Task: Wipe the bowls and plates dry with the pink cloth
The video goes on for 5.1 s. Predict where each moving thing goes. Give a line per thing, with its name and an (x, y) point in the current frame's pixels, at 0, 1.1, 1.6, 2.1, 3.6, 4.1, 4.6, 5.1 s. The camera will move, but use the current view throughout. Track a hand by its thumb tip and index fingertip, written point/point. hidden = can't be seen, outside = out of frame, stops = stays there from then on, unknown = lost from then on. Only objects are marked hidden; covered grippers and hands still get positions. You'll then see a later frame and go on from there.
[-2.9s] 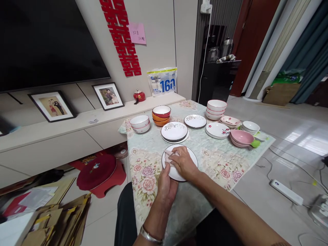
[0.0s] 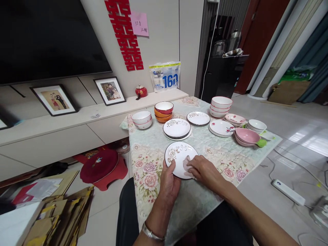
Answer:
white floral plate with dark rim: (181, 160) (179, 155) (194, 157) (195, 162) (183, 161) stops
pink cloth: (188, 165) (198, 173) (215, 164) (220, 165) (182, 145) (164, 158) (179, 150) (167, 157)
left hand: (176, 160)/(170, 151) (176, 159)/(168, 149) (180, 169)/(179, 151) (195, 177)/(197, 165) (182, 168)/(175, 150) (179, 168)/(175, 153) (166, 156)/(177, 148) (164, 158)/(173, 149)
right hand: (191, 167)/(189, 166) (191, 155)/(191, 151) (203, 154)/(200, 149) (204, 147)/(202, 150) (184, 146)/(181, 145) (169, 161)/(166, 163) (186, 157)/(180, 153) (172, 165)/(167, 158)

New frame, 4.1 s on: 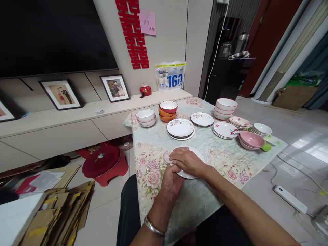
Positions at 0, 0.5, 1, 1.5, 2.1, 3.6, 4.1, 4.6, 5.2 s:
white floral plate with dark rim: (187, 162) (187, 162) (186, 161) (186, 162) (186, 160) (187, 162) (186, 161) (184, 159) (181, 145)
pink cloth: (168, 157) (183, 150) (171, 156) (181, 147) (172, 157) (181, 147) (183, 158) (194, 144) (199, 161)
left hand: (183, 168)/(179, 152) (170, 155)/(181, 148) (168, 156)/(177, 148) (176, 157)/(177, 150) (173, 157)/(180, 151) (173, 158)/(177, 152) (173, 158)/(177, 152) (169, 158)/(171, 151) (176, 147)/(169, 139)
right hand: (173, 160)/(170, 162) (189, 157)/(184, 152) (175, 164)/(170, 157) (186, 154)/(181, 146) (174, 172)/(171, 157) (182, 149)/(178, 145) (184, 170)/(184, 156) (200, 145)/(195, 141) (198, 150)/(197, 142)

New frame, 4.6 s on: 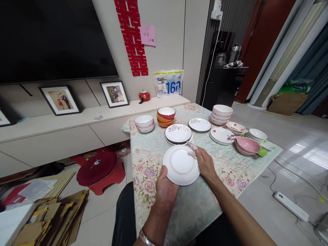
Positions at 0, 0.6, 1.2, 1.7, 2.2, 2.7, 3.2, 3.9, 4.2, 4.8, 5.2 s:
white floral plate with dark rim: (181, 165) (179, 151) (200, 148) (204, 147) (206, 127) (201, 124) stops
pink cloth: (192, 150) (198, 167) (200, 165) stops
left hand: (166, 164)/(169, 157) (174, 153)/(166, 144) (200, 161)/(210, 154) (194, 157)/(201, 146) (192, 166)/(199, 157) (194, 167)/(199, 157) (194, 166)/(199, 157) (194, 167)/(199, 157) (193, 167)/(199, 157) (191, 164)/(196, 152) (181, 155)/(180, 146)
right hand: (197, 150)/(192, 147) (196, 156)/(194, 148) (228, 150)/(214, 150) (212, 153)/(212, 153) (210, 131)/(210, 130) (206, 128)/(206, 128) (203, 128)/(203, 129) (202, 128)/(201, 129) (201, 127)/(201, 130) (186, 134)/(192, 135) (189, 137)/(192, 137)

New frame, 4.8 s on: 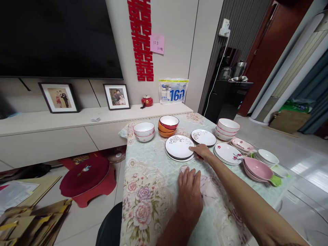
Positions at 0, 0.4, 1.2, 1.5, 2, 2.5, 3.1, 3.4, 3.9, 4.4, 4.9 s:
white floral plate with dark rim: (180, 146) (182, 148) (176, 167) (184, 185) (187, 191) stops
pink cloth: (206, 188) (206, 188) (196, 192) (209, 188) (195, 176) (174, 176) (173, 176) (186, 175) (175, 172) (171, 176) (177, 173)
left hand: (194, 188)/(200, 173) (183, 176)/(182, 164) (170, 171)/(166, 162) (177, 185)/(172, 172) (178, 187)/(174, 175) (177, 192)/(171, 173) (175, 195)/(171, 171) (175, 195)/(171, 171) (175, 196)/(172, 171) (169, 177)/(174, 172) (166, 175)/(174, 171)
right hand: (189, 148)/(195, 151) (191, 152)/(195, 153) (195, 185)/(192, 184) (211, 177)/(210, 180) (200, 184)/(195, 178) (176, 183)/(173, 181) (176, 179)/(171, 177) (186, 174)/(181, 172) (176, 173)/(172, 168) (172, 180)/(168, 176) (178, 174)/(175, 170)

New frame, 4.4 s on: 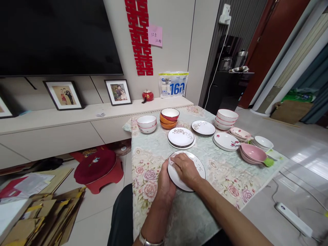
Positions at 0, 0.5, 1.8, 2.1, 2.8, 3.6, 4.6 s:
pink cloth: (173, 160) (178, 158) (174, 174) (192, 183) (177, 175) (176, 167) hidden
right hand: (174, 163)/(170, 160) (179, 159)/(176, 156) (178, 172)/(175, 173) (193, 182)/(189, 184) (179, 176)/(176, 176) (179, 167)/(177, 168) (198, 161)/(195, 160)

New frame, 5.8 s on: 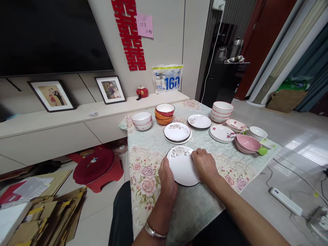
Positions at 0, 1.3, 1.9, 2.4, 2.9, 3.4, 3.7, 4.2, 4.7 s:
white floral plate with dark rim: (184, 165) (185, 165) (185, 165) (184, 165) (185, 165) (185, 165) (185, 165) (185, 164) (190, 158)
pink cloth: (193, 157) (177, 170) (171, 161) (189, 156) (179, 171) (195, 165) (182, 170) (182, 168) (205, 183)
right hand: (198, 160)/(194, 157) (181, 170)/(177, 171) (174, 161)/(172, 160) (189, 154)/(187, 154) (182, 174)/(178, 175) (196, 164)/(194, 166) (183, 186)/(180, 180) (187, 181)/(178, 174) (199, 160)/(195, 153)

